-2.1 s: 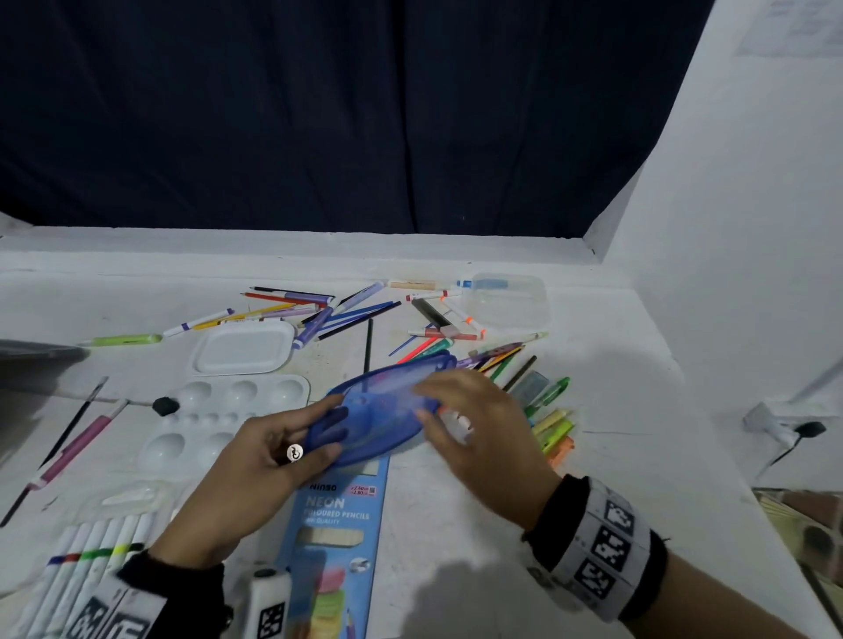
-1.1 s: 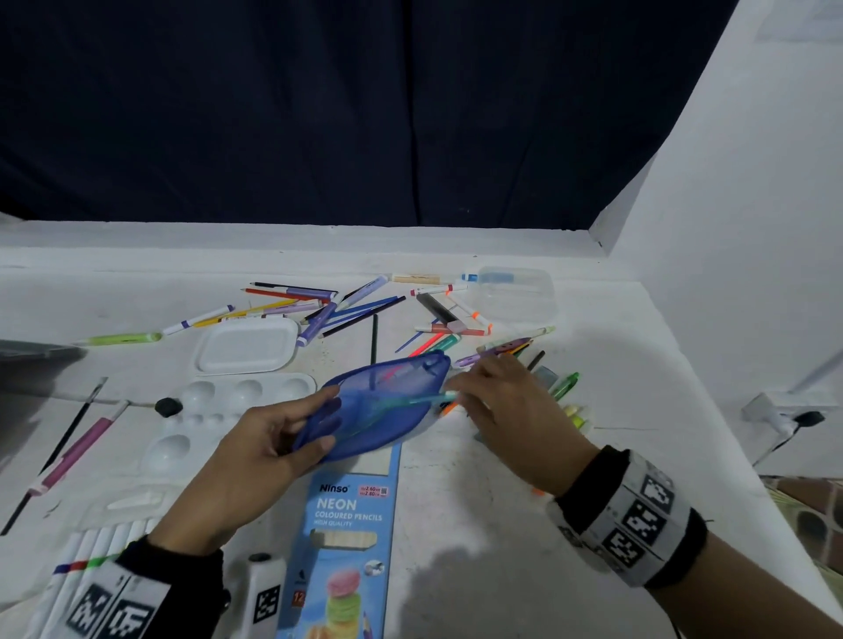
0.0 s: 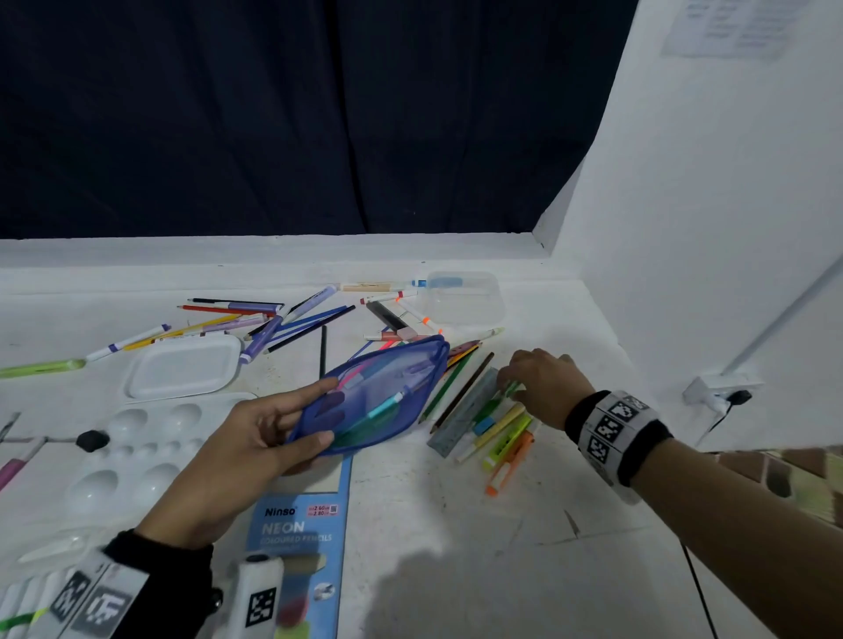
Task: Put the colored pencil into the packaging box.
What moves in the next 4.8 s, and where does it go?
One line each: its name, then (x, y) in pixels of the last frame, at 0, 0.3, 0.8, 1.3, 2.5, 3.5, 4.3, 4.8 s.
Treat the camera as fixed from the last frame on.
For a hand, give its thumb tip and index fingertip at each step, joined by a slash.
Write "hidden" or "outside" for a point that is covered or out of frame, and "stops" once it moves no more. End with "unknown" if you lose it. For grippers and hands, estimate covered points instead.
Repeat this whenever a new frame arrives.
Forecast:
blue mesh zipper pouch: (373, 397) (377, 397) (391, 408) (343, 404) (341, 406) (320, 404) (342, 406) (338, 403)
green pen: (497, 402) (480, 385) (384, 432) (350, 423) (345, 422) (322, 420) (350, 420) (350, 412)
small light blue eraser: (483, 426) (483, 426) (483, 426) (482, 426) (355, 428) (336, 423) (358, 425) (361, 421)
gray translucent ruler: (464, 412) (464, 412) (464, 412) (464, 412) (464, 412) (432, 417) (332, 379) hidden
left hand: (327, 440)/(338, 384) (332, 432)/(344, 385) (352, 450)/(363, 394) (298, 444)/(308, 394) (301, 451)/(306, 396) (277, 445)/(280, 395) (310, 453)/(312, 393) (309, 444)/(311, 386)
right hand: (515, 386)/(495, 385) (520, 375)/(502, 375) (426, 415)/(398, 407) (482, 412)/(485, 411) (468, 374)/(466, 376) (466, 403)/(466, 393) (416, 373)/(396, 376) (393, 359)/(368, 351)

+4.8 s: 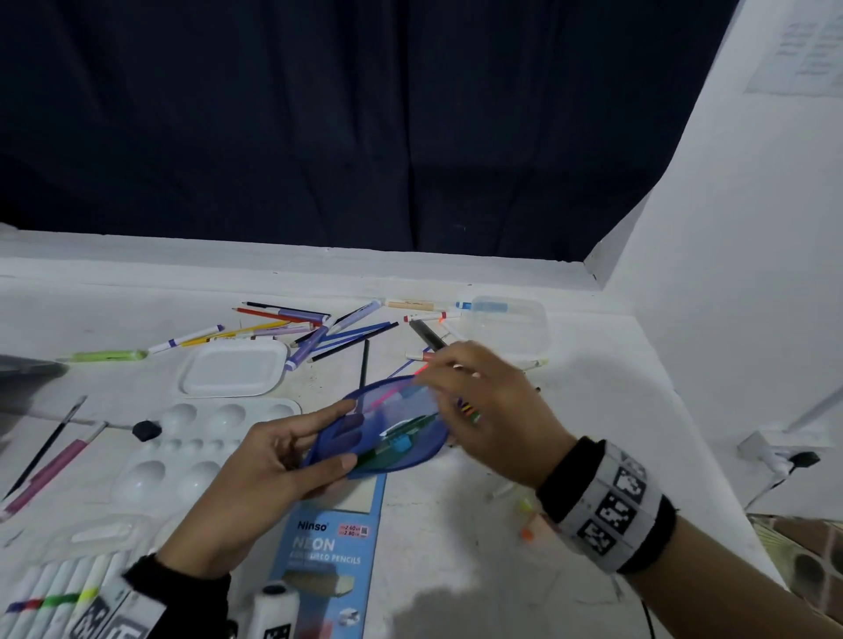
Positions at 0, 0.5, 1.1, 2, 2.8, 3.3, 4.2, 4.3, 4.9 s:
blue mesh zipper pouch: (382, 426) (366, 387) (378, 395) (358, 408) (347, 414) (379, 437) (361, 431) (356, 425) (374, 433)
green pen: (394, 437) (367, 404) (378, 407) hidden hidden hidden hidden hidden hidden
small light blue eraser: (400, 444) (377, 406) (386, 411) (368, 428) (354, 433) (408, 455) (373, 453) (370, 447) (362, 447)
white and pale green pen: (529, 365) (506, 343) (478, 316) (367, 405) (354, 408) (402, 429) (375, 424) (369, 422) hidden
purple pen: (469, 387) (469, 387) (469, 387) (469, 387) (453, 351) (384, 451) (358, 450) (355, 445) hidden
yellow and black pencil: (471, 400) (471, 400) (471, 400) (471, 400) (471, 400) (468, 404) (464, 410) (456, 379) (366, 445)
left hand: (350, 464)/(356, 405) (327, 429)/(333, 377) (338, 419)/(346, 378) (316, 444)/(325, 394) (314, 441)/(311, 399) (362, 458)/(361, 413) (318, 462)/(329, 415) (318, 461)/(328, 413) (341, 471)/(351, 417)
right hand: (441, 387)/(416, 376) (494, 374)/(484, 370) (480, 309)/(473, 309) (471, 337)/(462, 345) (476, 352)/(470, 354) (429, 418)/(403, 405) (496, 397)/(487, 397) (485, 377)/(470, 374) (381, 447)/(357, 452)

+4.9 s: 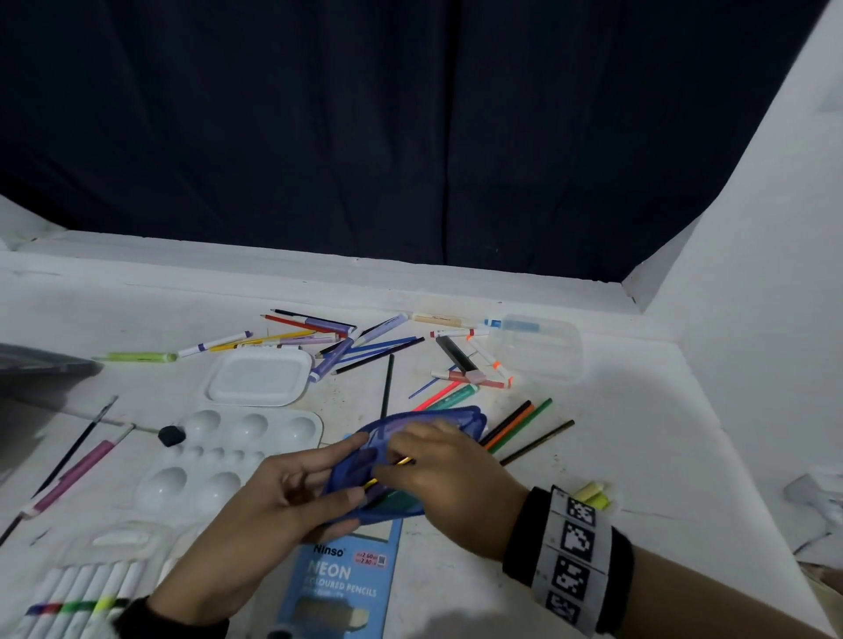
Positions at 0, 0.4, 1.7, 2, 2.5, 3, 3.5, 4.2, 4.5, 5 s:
blue mesh zipper pouch: (398, 461) (358, 456) (336, 449) (312, 473) (187, 520) (16, 507) (2, 511) outside (25, 483) (58, 459)
small light blue eraser: (385, 477) (379, 478) (348, 469) (342, 488) (244, 536) (78, 528) (50, 537) (48, 530) (80, 505) hidden
yellow and black pencil: (389, 472) (360, 465) (335, 450) (280, 461) (181, 480) (68, 501) (37, 500) (27, 500) (52, 482) hidden
short shiny metal ruler: (460, 358) (460, 358) (407, 350) (325, 472) (202, 528) (46, 517) (32, 512) (31, 506) (55, 489) hidden
small black eraser: (171, 436) (171, 436) (171, 436) (171, 436) (171, 436) (171, 436) (171, 436) (169, 429) (70, 408) hidden
left hand: (362, 500)/(375, 443) (344, 499)/(343, 439) (291, 495)/(300, 436) (274, 527)/(286, 454) (158, 574)/(181, 486) outside/(33, 477) outside/(22, 478) outside/(13, 480) (4, 513)/(40, 461) (52, 498)/(101, 437)
right hand: (404, 475)/(379, 478) (402, 441)/(378, 442) (449, 347)/(427, 345) (387, 443)/(354, 440) (263, 500)/(250, 507) (114, 469)/(110, 470) (129, 420)/(126, 422) (162, 436)/(165, 424) (62, 415)/(64, 407) (95, 472)/(87, 465)

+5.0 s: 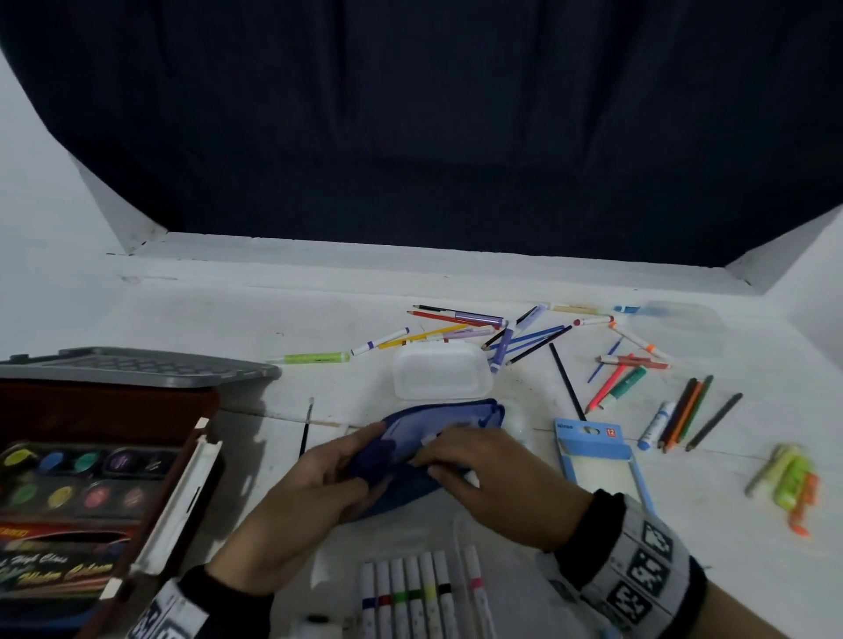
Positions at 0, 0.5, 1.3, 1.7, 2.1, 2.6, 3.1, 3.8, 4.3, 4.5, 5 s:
blue mesh zipper pouch: (415, 455) (436, 468) (443, 441) (416, 452) (418, 445) (303, 532) (257, 571) (313, 503) stops
left hand: (362, 496)/(388, 434) (329, 540)/(355, 463) (382, 509)/(405, 471) (379, 462)/(397, 434) (338, 473)/(364, 458) (181, 635)/(201, 610) outside (337, 510)/(336, 509) (388, 350)/(387, 331) (379, 343)/(379, 328) (373, 342)/(378, 338)
right hand: (429, 466)/(410, 461) (349, 523)/(327, 500) (376, 449)/(387, 461) (434, 404)/(442, 423) (529, 373)/(534, 389) (395, 400)/(402, 415) (333, 499)/(316, 474) (492, 459)/(486, 457) (490, 344)/(484, 349) (467, 330)/(460, 332) (455, 345)/(461, 338)

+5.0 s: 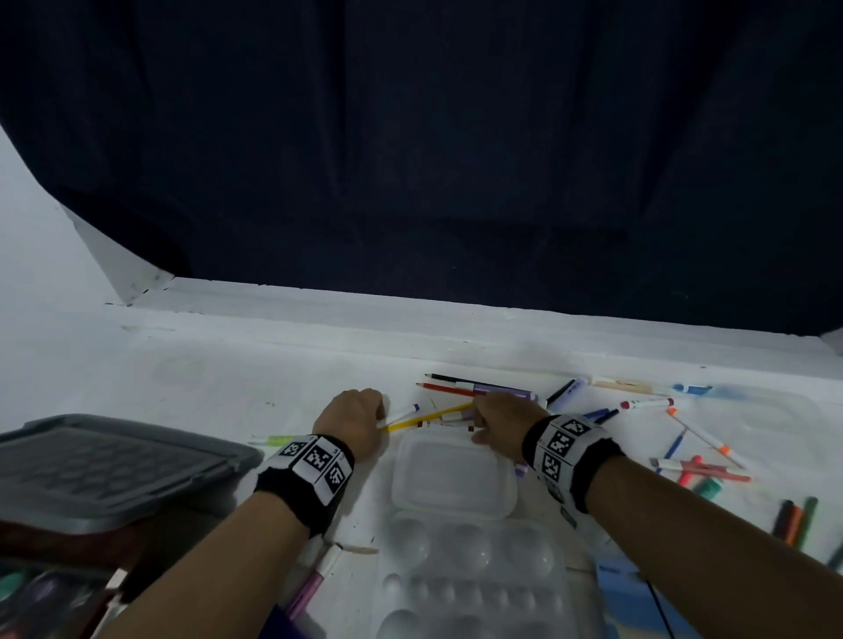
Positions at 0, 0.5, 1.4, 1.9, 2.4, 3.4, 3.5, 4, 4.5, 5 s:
white marker with purple ends: (399, 415) (381, 411) (359, 454) outside outside outside outside outside outside outside
white marker with brown ends: (445, 423) (451, 425) (473, 430) outside outside outside outside outside outside outside
left hand: (373, 425)/(380, 417) (363, 442)/(366, 435) (328, 502)/(341, 480) outside outside outside outside outside outside outside
right hand: (471, 431)/(479, 423) (486, 442)/(476, 437) (480, 437)/(485, 446) outside outside outside outside outside outside outside

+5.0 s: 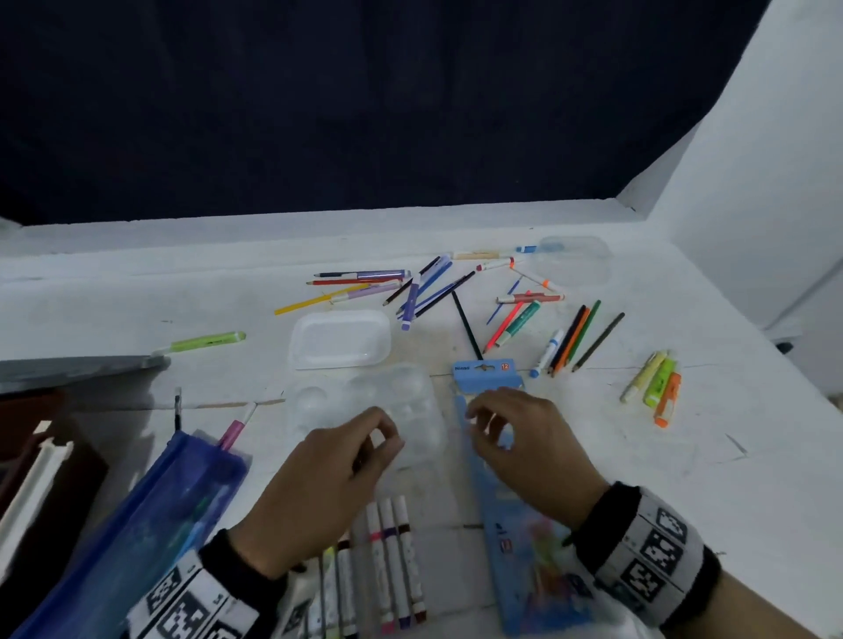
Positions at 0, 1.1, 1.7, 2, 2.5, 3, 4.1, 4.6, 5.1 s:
white marker with blue ends: (547, 353) (531, 340) (652, 290) (649, 292) (550, 335) (461, 478) (437, 546) stops
white marker with dark red ends: (494, 264) (494, 264) (505, 261) (506, 259) (490, 316) (403, 523) (423, 550) (425, 555) hidden
left hand: (404, 443)/(399, 455) (498, 347)/(498, 349) (505, 264)/(504, 255) (496, 263)/(501, 253) (498, 332)/(494, 259) (423, 536)/(398, 460) (447, 565)/(421, 478) (444, 545)/(426, 485) (515, 381)/(498, 366)
right hand: (469, 429)/(468, 426) (550, 327)/(535, 325) (664, 273)/(658, 281) (664, 272)/(655, 278) (586, 332)/(574, 329) (462, 448)/(460, 424) (434, 588)/(426, 496) (436, 534)/(423, 470) (547, 286)/(549, 279)

